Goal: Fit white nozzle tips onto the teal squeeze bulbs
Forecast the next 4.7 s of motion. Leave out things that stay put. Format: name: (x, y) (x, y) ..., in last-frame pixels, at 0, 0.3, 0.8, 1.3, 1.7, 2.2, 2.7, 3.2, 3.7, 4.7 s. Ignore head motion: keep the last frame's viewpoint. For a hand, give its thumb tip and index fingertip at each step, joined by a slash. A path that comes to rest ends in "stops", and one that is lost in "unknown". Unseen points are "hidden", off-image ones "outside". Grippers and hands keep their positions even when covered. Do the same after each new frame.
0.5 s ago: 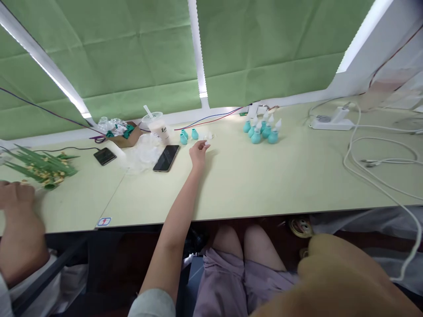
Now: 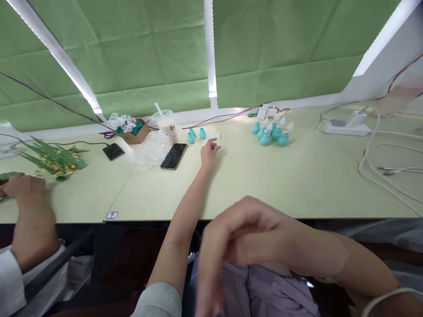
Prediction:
white nozzle tip: (217, 146) (218, 149) (218, 147) (224, 148) (230, 148) (229, 147) (232, 144) (234, 141) (229, 146) (235, 153)
left hand: (219, 147)/(217, 140) (220, 149)/(218, 141) (219, 147)/(221, 143) (228, 149)/(227, 146) (235, 148)/(230, 145) (221, 144)/(216, 137) (211, 145)/(204, 139) (222, 148)/(222, 143) (226, 151)/(225, 151) (231, 156)/(234, 154)

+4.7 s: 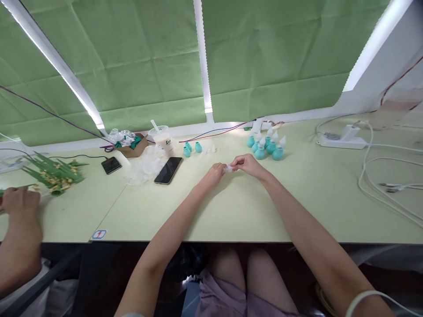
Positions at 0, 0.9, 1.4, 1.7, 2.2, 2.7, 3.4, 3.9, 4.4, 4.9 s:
white nozzle tip: (228, 168) (198, 161) (202, 163) (207, 164) (221, 169) (220, 170) (222, 167) stops
left hand: (225, 171)/(228, 169) (198, 163)/(198, 160) (202, 163)/(202, 161) (206, 166)/(206, 163) (222, 173)/(221, 170) (224, 172)/(221, 169) (223, 168)/(222, 167) (222, 165)/(219, 160) (222, 165)/(219, 164) (222, 165)/(221, 164)
right hand: (229, 168)/(230, 168) (221, 159)/(217, 156) (210, 153)/(209, 155) (207, 152)/(209, 153) (222, 168)/(222, 168) (222, 168)/(222, 169) (223, 167)/(221, 160) (224, 166)/(218, 164) (224, 165)/(222, 164) (224, 163)/(222, 164)

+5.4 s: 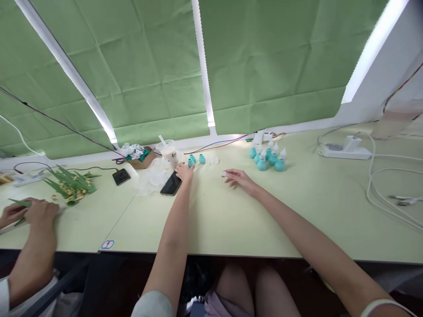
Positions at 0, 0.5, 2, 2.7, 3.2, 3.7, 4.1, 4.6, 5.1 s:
teal squeeze bulb: (190, 163) (199, 164) (223, 181) (220, 177) (234, 171) (239, 165) (238, 169) (242, 156) (242, 155)
white nozzle tip: (224, 174) (230, 172) (230, 179) (219, 166) (233, 161) (239, 153) (236, 162) (242, 146) (243, 148)
left hand: (193, 166)/(185, 164) (203, 165)/(201, 161) (228, 183)/(226, 180) (220, 170)/(224, 169) (206, 166)/(212, 165) unknown
right hand: (226, 174)/(223, 172) (230, 170)/(228, 166) (227, 180)/(226, 177) (222, 182)/(219, 170) (230, 173)/(233, 170) (236, 167)/(239, 165) (235, 171)/(237, 166) (240, 157)/(243, 153) (239, 156)/(246, 148)

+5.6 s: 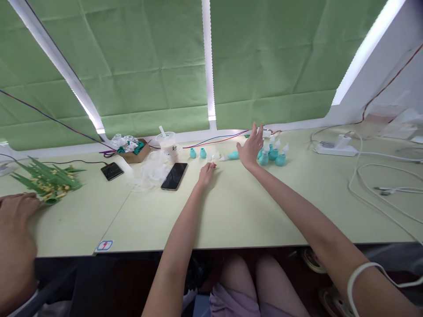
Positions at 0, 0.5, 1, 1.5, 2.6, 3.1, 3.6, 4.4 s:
teal squeeze bulb: (234, 156) (229, 158) (242, 152) (245, 152) stops
white nozzle tip: (224, 158) (224, 158) (243, 143) (245, 143) stops
right hand: (238, 143)/(251, 126) (230, 158)/(226, 157) (242, 146)/(246, 142) (244, 144)/(244, 142) unknown

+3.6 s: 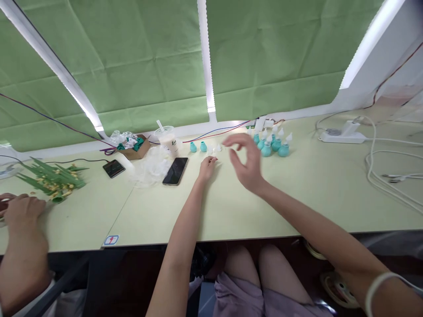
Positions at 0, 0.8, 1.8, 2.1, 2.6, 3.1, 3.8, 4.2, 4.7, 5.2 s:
white nozzle tip: (214, 153) (211, 155) (216, 161) (226, 164) (230, 165) (234, 166) stops
left hand: (214, 158)/(217, 160) (214, 159)/(212, 153) (219, 164)/(217, 160) (226, 167)/(227, 162) (229, 167)/(231, 163) (232, 166)/(232, 167) (233, 166)/(233, 168) (233, 164)/(233, 165) (233, 166)/(233, 169) (234, 166)/(235, 169)

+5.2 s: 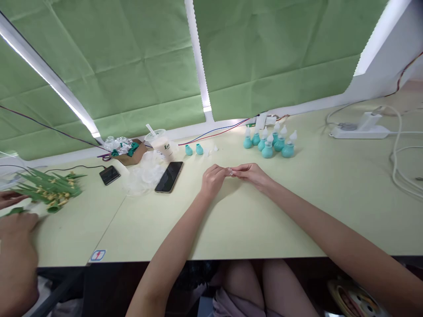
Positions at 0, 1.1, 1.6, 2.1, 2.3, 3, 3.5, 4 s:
white nozzle tip: (230, 172) (229, 168) (235, 160) (233, 161) (233, 162) (232, 167) (232, 170) (236, 172)
left hand: (229, 172)/(230, 175) (228, 168)/(231, 165) (207, 160)/(204, 154) (207, 153)/(205, 150) (208, 155)/(207, 151) (230, 173)/(229, 169) (232, 174)/(230, 170) (233, 175)/(236, 172)
right hand: (232, 173)/(230, 170) (233, 167)/(225, 168) (237, 161)/(235, 159) (235, 163)/(233, 161) (235, 163)/(233, 161) (234, 168)/(233, 166) (234, 169)/(232, 169) (239, 171)/(240, 175)

